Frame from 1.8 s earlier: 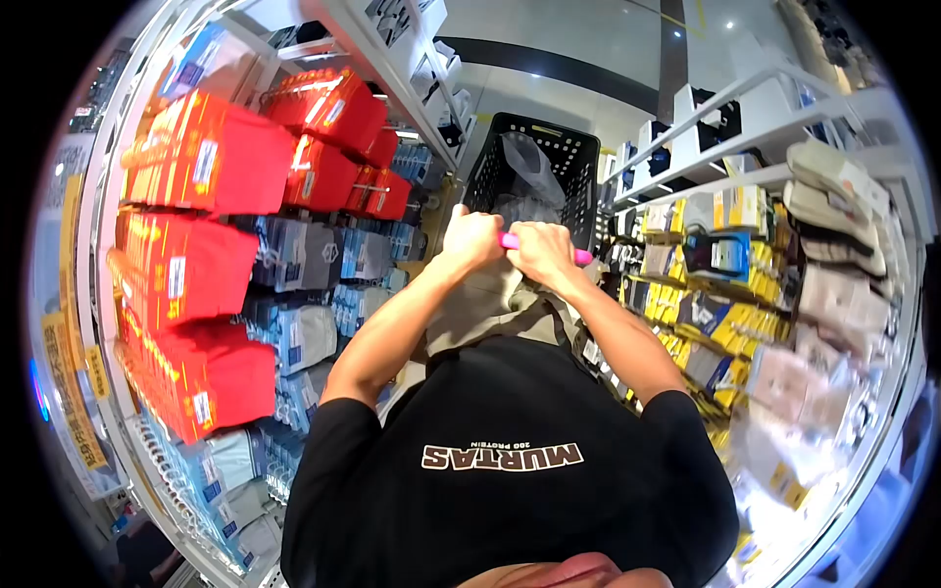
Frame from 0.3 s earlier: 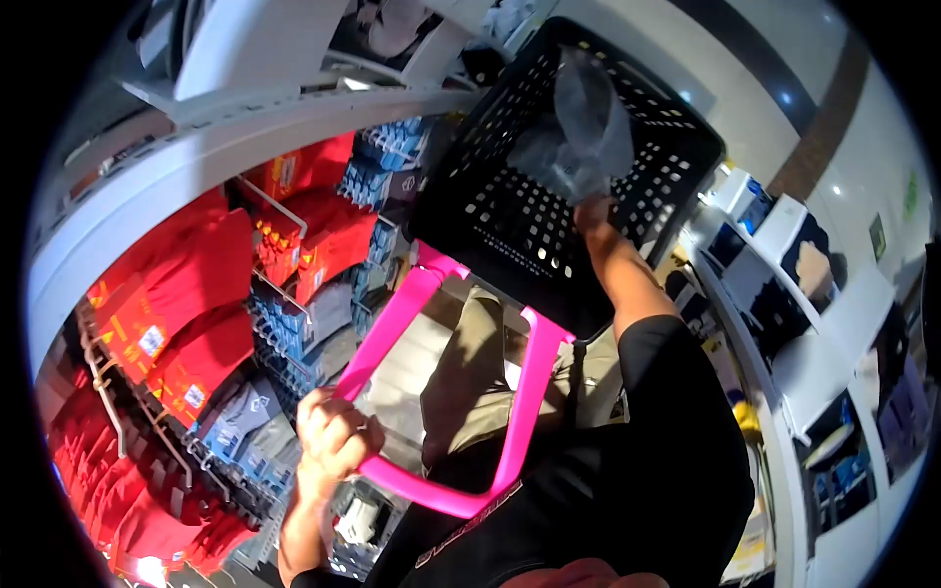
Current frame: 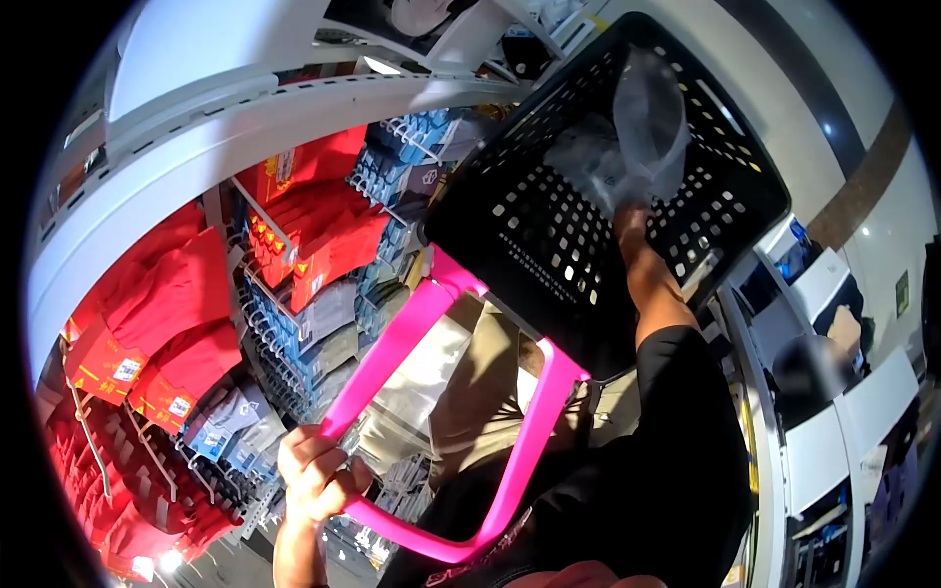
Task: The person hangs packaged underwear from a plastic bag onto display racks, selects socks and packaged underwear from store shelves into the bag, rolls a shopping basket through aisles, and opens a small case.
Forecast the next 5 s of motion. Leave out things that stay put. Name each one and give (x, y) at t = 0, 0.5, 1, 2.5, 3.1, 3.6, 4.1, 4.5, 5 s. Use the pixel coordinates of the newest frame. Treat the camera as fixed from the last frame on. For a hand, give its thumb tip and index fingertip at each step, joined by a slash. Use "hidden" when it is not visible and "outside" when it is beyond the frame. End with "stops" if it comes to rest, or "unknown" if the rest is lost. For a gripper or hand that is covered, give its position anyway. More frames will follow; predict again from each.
black shopping basket with pink handle: (603, 198) (642, 208) (528, 486) outside stops
translucent white plastic bag: (610, 159) (625, 148) (626, 343) hidden hidden outside outside (231, 547) (218, 555)
left hand: (352, 454)/(347, 478) (359, 455)/(343, 491) (398, 525)/(374, 528) unknown
right hand: (623, 218)/(631, 208) (618, 198)/(620, 195) (652, 309)/(669, 287) unknown

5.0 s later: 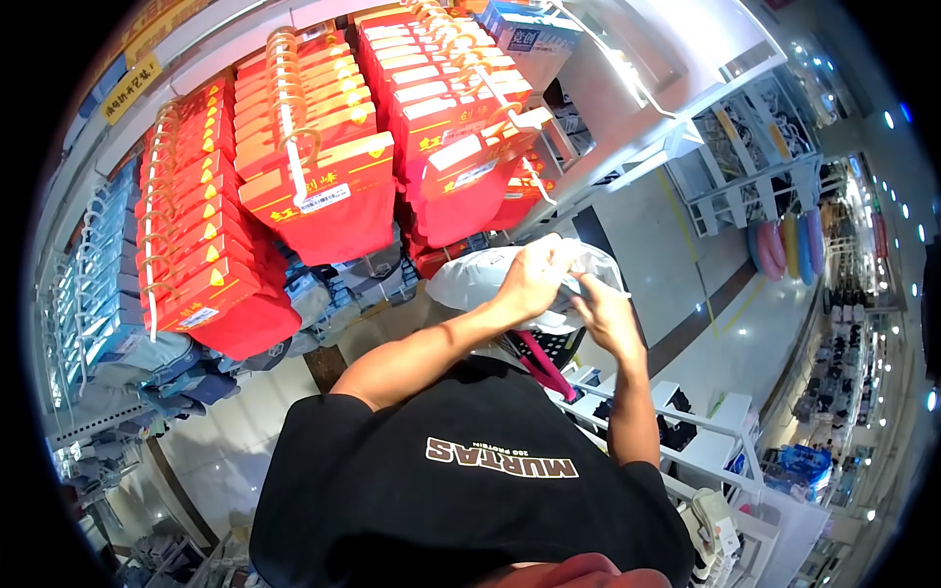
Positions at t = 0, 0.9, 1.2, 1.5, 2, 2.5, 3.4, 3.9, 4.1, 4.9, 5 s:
translucent white plastic bag: (515, 282) (490, 314) (484, 334) (485, 344) (500, 343) (503, 346) (494, 327) (510, 322) (497, 320) (502, 332) (497, 328)
light blue underwear pack with lettered waistband: hidden (584, 104) (566, 70) (563, 102) (539, 76) (547, 75) (551, 74) (551, 74) (551, 74) hidden hidden
pale blue underwear pack: hidden hidden hidden hidden hidden hidden hidden (548, 312) (617, 228) (591, 107) (591, 107)
left hand: (572, 247)/(564, 265) (477, 280)/(476, 303) (459, 306)/(460, 333) (461, 317)/(464, 341) (473, 317)/(469, 342) (467, 320)/(470, 342) (485, 294)/(490, 314) (460, 291)/(464, 320) (467, 292)/(468, 322) (465, 308)/(462, 328) (467, 300)/(467, 324)
right hand: (575, 300)/(576, 279) (613, 81)/(618, 65) (567, 49)/(573, 36) (589, 78)/(594, 65) (561, 41)/(565, 31) (576, 39)/(576, 32) (481, 324)/(465, 298) (560, 295)/(544, 285) (628, 203)/(610, 185) (580, 125)/(609, 102) (553, 252)/(544, 249)

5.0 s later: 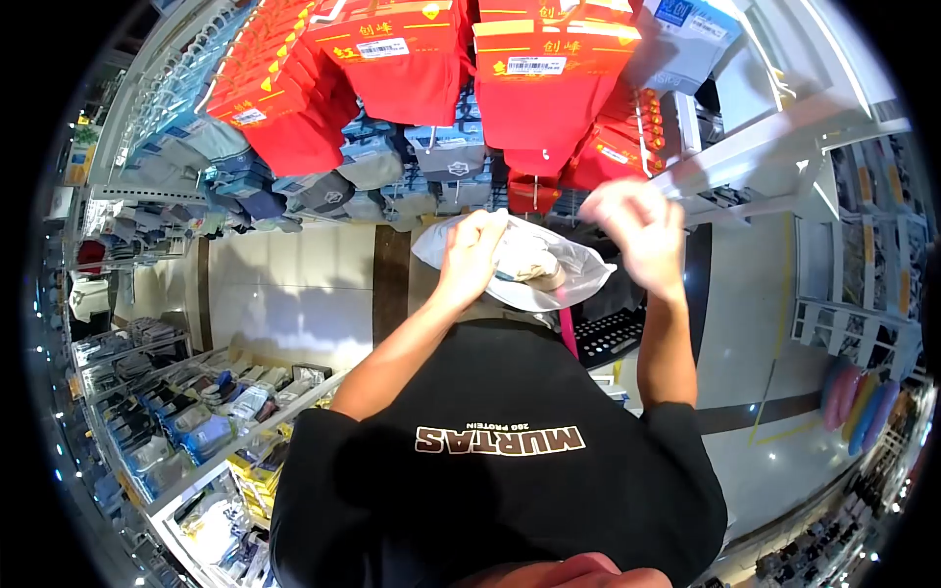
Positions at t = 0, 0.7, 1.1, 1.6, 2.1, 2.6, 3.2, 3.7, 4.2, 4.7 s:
white underwear pack with blue header: hidden hidden (549, 256) (715, 96) (681, 53) (681, 59) (681, 59) (681, 59) hidden hidden
gray-blue underwear pack: hidden hidden hidden hidden hidden hidden hidden (622, 232) (689, 56) (689, 67)
left hand: (504, 216)/(494, 242) (525, 230)/(516, 253) (507, 217)/(501, 248) (498, 226)/(489, 257) (502, 231)/(495, 258) (516, 222)/(512, 246) (521, 229)/(516, 254) (494, 221)/(491, 246) (490, 222)/(485, 249) (503, 226)/(497, 253)
right hand: (610, 204)/(603, 197) (521, 262)/(523, 231) (574, 269)/(569, 246) (753, 106)/(755, 89) (697, 65)/(740, 64) (517, 278)/(515, 257) (524, 248)/(519, 232) (657, 229)/(660, 209) (738, 59)/(735, 47) (716, 73)/(744, 70)

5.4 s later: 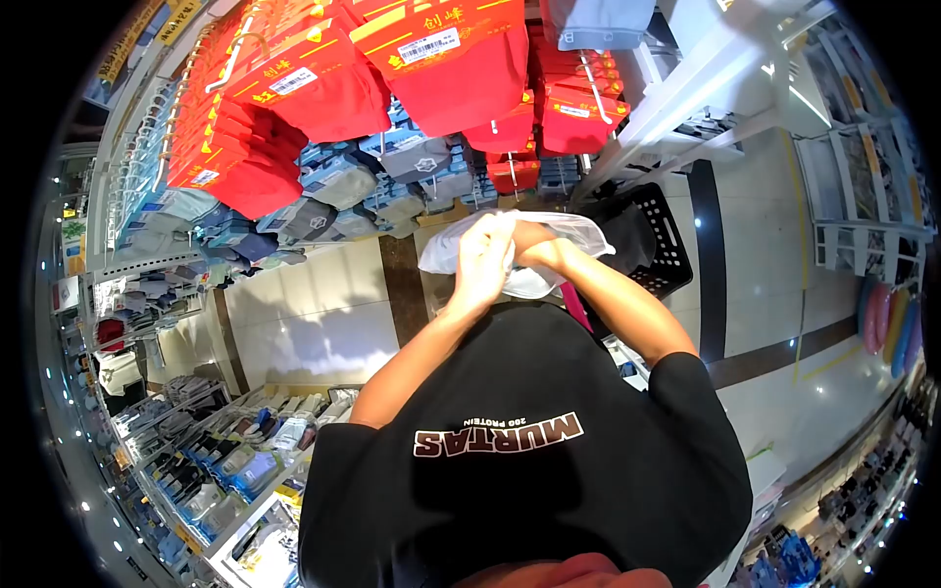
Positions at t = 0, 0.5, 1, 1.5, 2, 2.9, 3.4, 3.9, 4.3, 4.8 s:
translucent white plastic bag: (515, 250) (516, 252) (499, 239) (511, 241) (524, 241) (513, 243) (553, 257) (522, 252) (535, 248) (515, 254)
light blue underwear pack with lettered waistband: hidden hidden (546, 219) (653, 23) (621, 12) (609, 41) (609, 41) (609, 41) (609, 41) hidden
white underwear pack with blue header: hidden hidden hidden hidden hidden hidden hidden (520, 245) (615, 187) (633, 19)
left hand: (508, 218)/(507, 245) (488, 216)/(491, 246) (458, 199)/(463, 219) (472, 204)/(474, 233) (477, 203)/(479, 233) (475, 193)/(477, 222) (513, 230)/(518, 251) (487, 208)/(483, 237) (495, 208)/(489, 235) (488, 217)/(487, 242)
right hand: (491, 249)/(486, 238) (526, 280)/(509, 261) (578, 221)/(571, 208) (696, 16)/outside outside (528, 244)/(520, 231) (490, 253)/(494, 250) (542, 245)/(536, 227) (671, 163)/(665, 147) outside

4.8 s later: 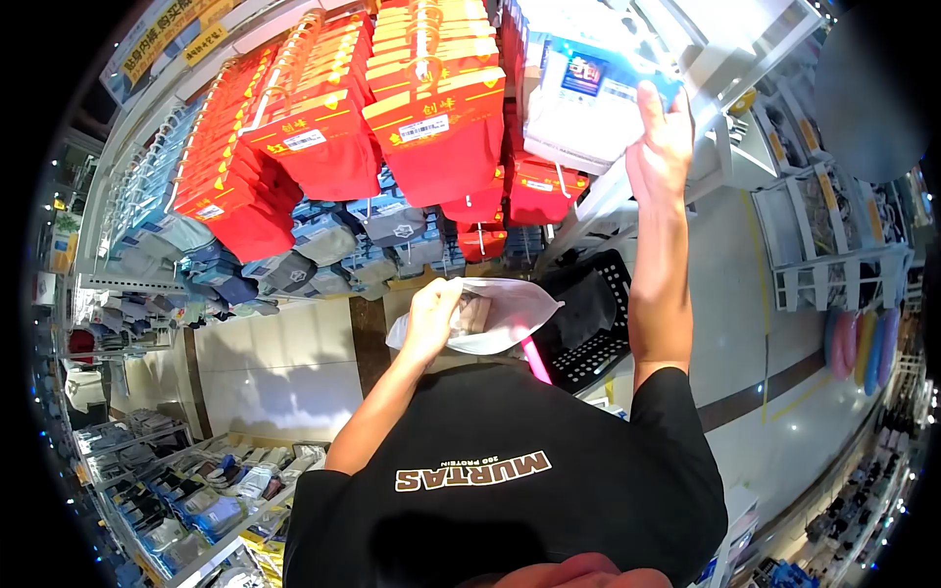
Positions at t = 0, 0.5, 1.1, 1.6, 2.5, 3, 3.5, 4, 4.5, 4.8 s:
translucent white plastic bag: (482, 315) (492, 309) (481, 306) (499, 321) (485, 300) (473, 301) (505, 305) (495, 313) (504, 323) (487, 313)
light blue underwear pack with lettered waistband: hidden hidden hidden hidden (475, 306) (611, 163) (575, 106) stops
left hand: (460, 282)/(458, 304) (449, 278)/(448, 300) (520, 316)/(515, 332) (485, 291)/(486, 311) (448, 271)/(452, 295) (452, 273)/(457, 297) (465, 282)/(465, 302) (500, 288)/(503, 306) (499, 300)/(501, 315) (463, 282)/(464, 302)
right hand: (646, 85)/(650, 66) (582, 173)/(606, 152) (472, 328)/(465, 325) (470, 312)/(466, 311) (495, 314)/(484, 294) (661, 151)/(665, 133) (604, 100)/(638, 81) (477, 315)/(470, 305) (480, 318)/(474, 310) (515, 302)/(510, 290)

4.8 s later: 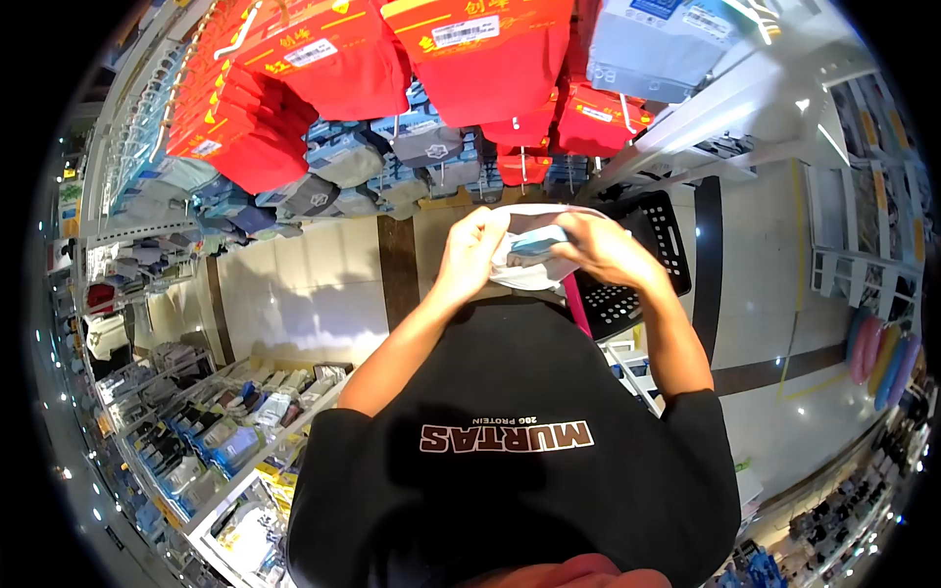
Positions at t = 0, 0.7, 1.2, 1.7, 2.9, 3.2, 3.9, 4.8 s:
translucent white plastic bag: (529, 253) (514, 239) (546, 247) (519, 247) (541, 263) (523, 247) (504, 234) (559, 251)
white underwear pack with blue header: (535, 244) (707, 99) (666, 53) (667, 54) (667, 54) (667, 54) (667, 54) hidden
white underwear pack with blue header: hidden hidden hidden hidden hidden (528, 242) (727, 148) (685, 81)
left hand: (504, 216)/(503, 238) (478, 202)/(479, 229) (494, 200)/(497, 227) (562, 226)/(560, 239) (536, 225)/(532, 246) (489, 207)/(488, 220) (463, 212)/(464, 217) (495, 214)/(502, 223)
right hand: (562, 243)/(557, 229) (785, 130)/(772, 105) (707, 51)/(739, 40) (523, 248)/(518, 240) (516, 239)/(507, 227) (553, 253)/(540, 230) (781, 172)/(787, 147) (742, 197)/(776, 181)

